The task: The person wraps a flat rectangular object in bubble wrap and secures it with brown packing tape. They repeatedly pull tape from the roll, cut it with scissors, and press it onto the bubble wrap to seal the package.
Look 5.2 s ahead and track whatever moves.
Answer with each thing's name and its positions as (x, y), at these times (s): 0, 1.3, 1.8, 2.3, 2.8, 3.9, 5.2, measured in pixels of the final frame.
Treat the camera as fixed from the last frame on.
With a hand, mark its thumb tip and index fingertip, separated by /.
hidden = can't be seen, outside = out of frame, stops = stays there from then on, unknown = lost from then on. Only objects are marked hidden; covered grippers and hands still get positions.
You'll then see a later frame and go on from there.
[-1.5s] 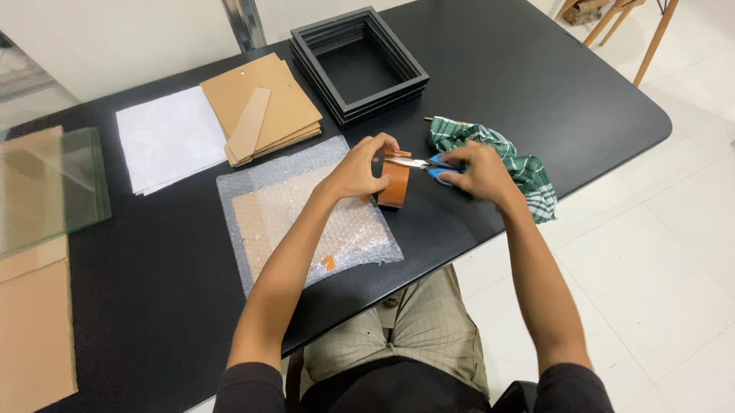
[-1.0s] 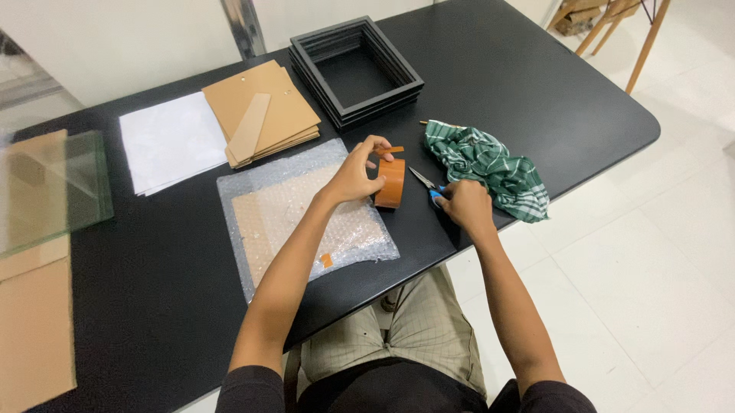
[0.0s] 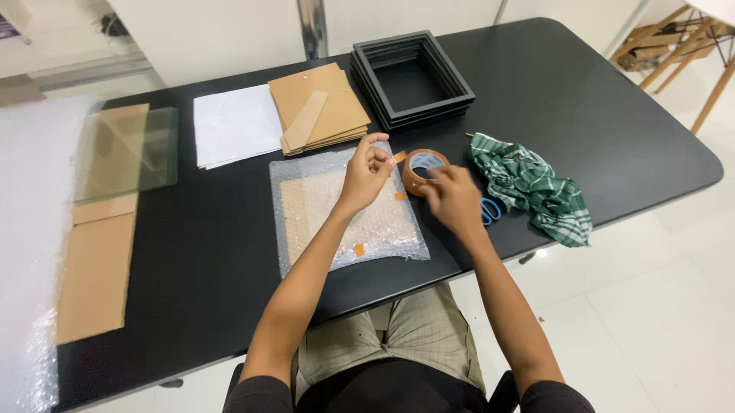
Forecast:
brown packing tape roll: (425, 171) (443, 171) stops
blue-handled scissors: (487, 209) (487, 209) (487, 209) (484, 207) (481, 206) (445, 198) (445, 200)
small piece of brown tape: (395, 159) (425, 175) (422, 181) stops
left hand: (390, 163)/(387, 140) (419, 177)/(416, 168) (416, 182)/(414, 173) (415, 179)/(415, 188) (415, 185)/(418, 191) stops
right hand: (420, 193)/(426, 177) (435, 194)/(437, 173) (435, 191)/(431, 174) (439, 193)/(438, 169) (484, 224)/(492, 219) (441, 204)/(448, 217) (443, 211)/(445, 219)

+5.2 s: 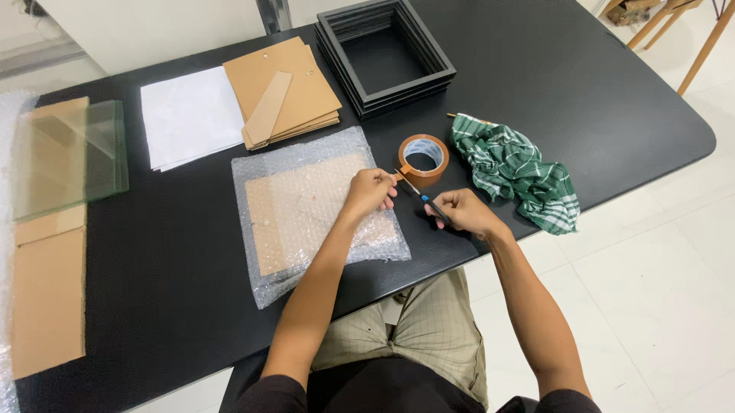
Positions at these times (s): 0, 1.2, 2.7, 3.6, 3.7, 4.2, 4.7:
blue-handled scissors: (426, 200) (427, 225) stops
bubble-wrapped flat package: (318, 212) (318, 212) (298, 248) (303, 238) (292, 236) (281, 249) (302, 212)
small piece of brown tape: (397, 177) (355, 154) hidden (315, 129) (330, 128) (348, 187) (371, 168)
left hand: (391, 181)/(396, 188) (326, 206)/(317, 180) (288, 231)/(264, 213) (334, 308)/(327, 250) (300, 307)/(294, 247) (209, 302)/(201, 249) (234, 242)/(240, 215)
right hand: (426, 208)/(428, 216) (361, 154)/(357, 153) (340, 210)/(345, 167) (307, 156)/(311, 129) (321, 155)/(329, 128) (335, 226)/(350, 189) (371, 202)/(380, 166)

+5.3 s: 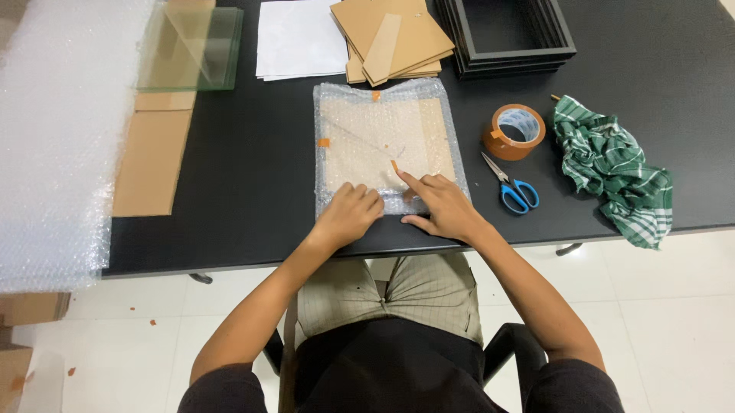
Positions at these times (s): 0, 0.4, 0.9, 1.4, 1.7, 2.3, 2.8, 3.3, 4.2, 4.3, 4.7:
small piece of brown tape: (395, 166) (386, 173) (396, 178) (397, 165) (397, 182) (395, 167) (397, 159) (402, 156) (393, 198) stops
left hand: (387, 218)/(380, 204) (387, 204)/(379, 201) (392, 205)/(383, 203) (391, 200)/(386, 201) (390, 200)/(385, 204) (387, 201)/(383, 204) (386, 194)/(384, 200) stops
right hand: (404, 219)/(398, 174) (407, 198)/(391, 181) (410, 202)/(404, 183) (404, 197)/(402, 169) (400, 208)/(401, 186) (401, 199)/(398, 172) (401, 197)/(399, 163) (400, 192)/(405, 160) (396, 194)/(397, 192) stops

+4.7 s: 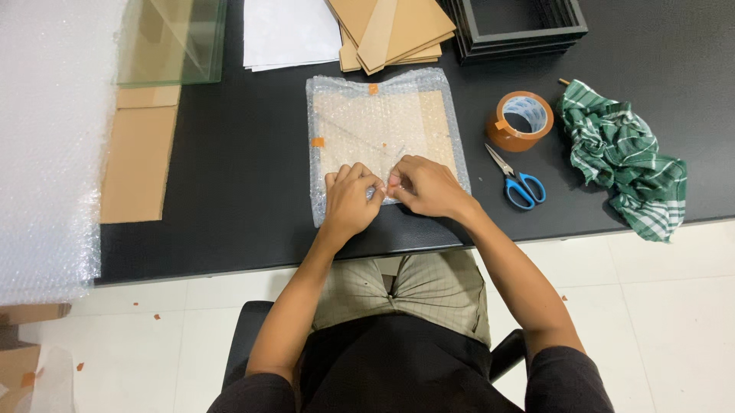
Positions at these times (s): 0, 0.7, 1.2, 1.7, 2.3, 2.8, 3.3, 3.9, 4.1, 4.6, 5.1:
left hand: (382, 191)/(380, 195) (382, 191)/(380, 194) (383, 191)/(380, 195) (394, 202)/(391, 196) (339, 224)/(334, 211) (320, 205)/(322, 199) (329, 155)/(322, 133) (367, 157)/(355, 122) (448, 154)/(445, 120) (481, 149)/(487, 137) (486, 131)/(491, 136)
right hand: (391, 193)/(396, 189) (393, 191)/(394, 193) (400, 203)/(401, 190) (432, 201)/(433, 200) (454, 204)/(454, 204) (462, 188)/(456, 186) (446, 169)/(451, 146) (428, 175)/(434, 142) (489, 137)/(498, 125) (501, 125)/(503, 125) (499, 133)/(494, 134)

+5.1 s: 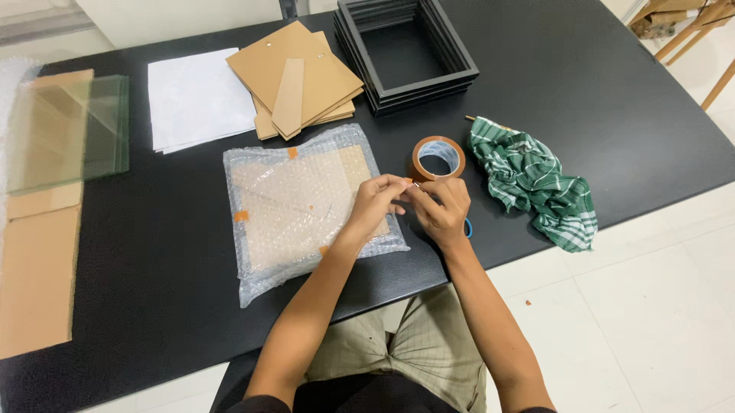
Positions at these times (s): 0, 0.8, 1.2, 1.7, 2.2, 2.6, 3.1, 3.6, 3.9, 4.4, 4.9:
bubble-wrapped flat package: (309, 208) (309, 208) (303, 209) (288, 208) stops
small piece of brown tape: (410, 182) (394, 203) (386, 213) (367, 210) (372, 204) (384, 194) (388, 192) (374, 238) (368, 240) (367, 243) (367, 246)
left hand: (405, 182)/(412, 185) (398, 197)/(392, 177) (362, 258)/(358, 236) (359, 264)/(354, 245) (357, 248)/(350, 248) (363, 241)/(359, 243) (367, 251)/(359, 250) (357, 260)/(361, 247) (357, 257)/(360, 249) stops
right hand: (413, 186)/(409, 188) (425, 188)/(423, 188) (385, 250)/(382, 216) (367, 253)/(365, 211) (370, 250)/(374, 207) (371, 247)/(378, 203) (373, 240)/(395, 193) (374, 237)/(370, 237) (367, 243)/(369, 239) (370, 243)/(370, 238) (370, 254)/(367, 246)

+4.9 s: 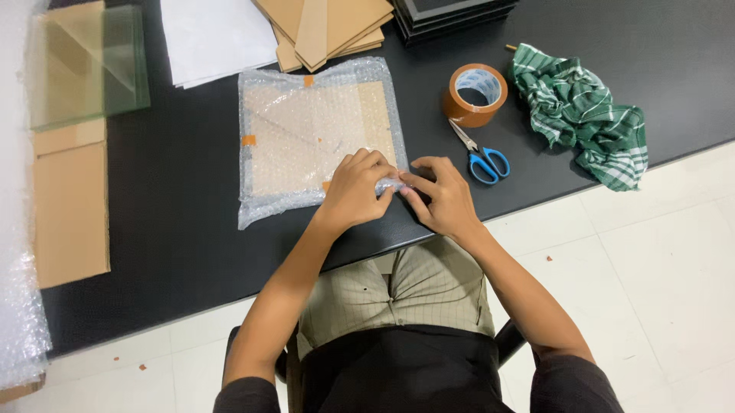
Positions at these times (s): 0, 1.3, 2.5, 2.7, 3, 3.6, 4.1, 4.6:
brown packing tape roll: (475, 94) (385, 97) (338, 100) (345, 121) (318, 86) (322, 130) (324, 98) (327, 103)
left hand: (396, 187)/(397, 179) (410, 120)/(372, 66) (320, 119)/(315, 70) (340, 132)/(339, 109) (331, 112)/(318, 111) (322, 140)/(322, 119) (343, 136)/(290, 61) (342, 139)/(305, 71)
right hand: (406, 184)/(403, 175) (410, 98)/(412, 62) (365, 96)/(353, 78) (365, 97)/(348, 90) (347, 91)/(336, 66) (345, 130)/(336, 110) (345, 117)/(349, 92) (352, 111)/(358, 98)

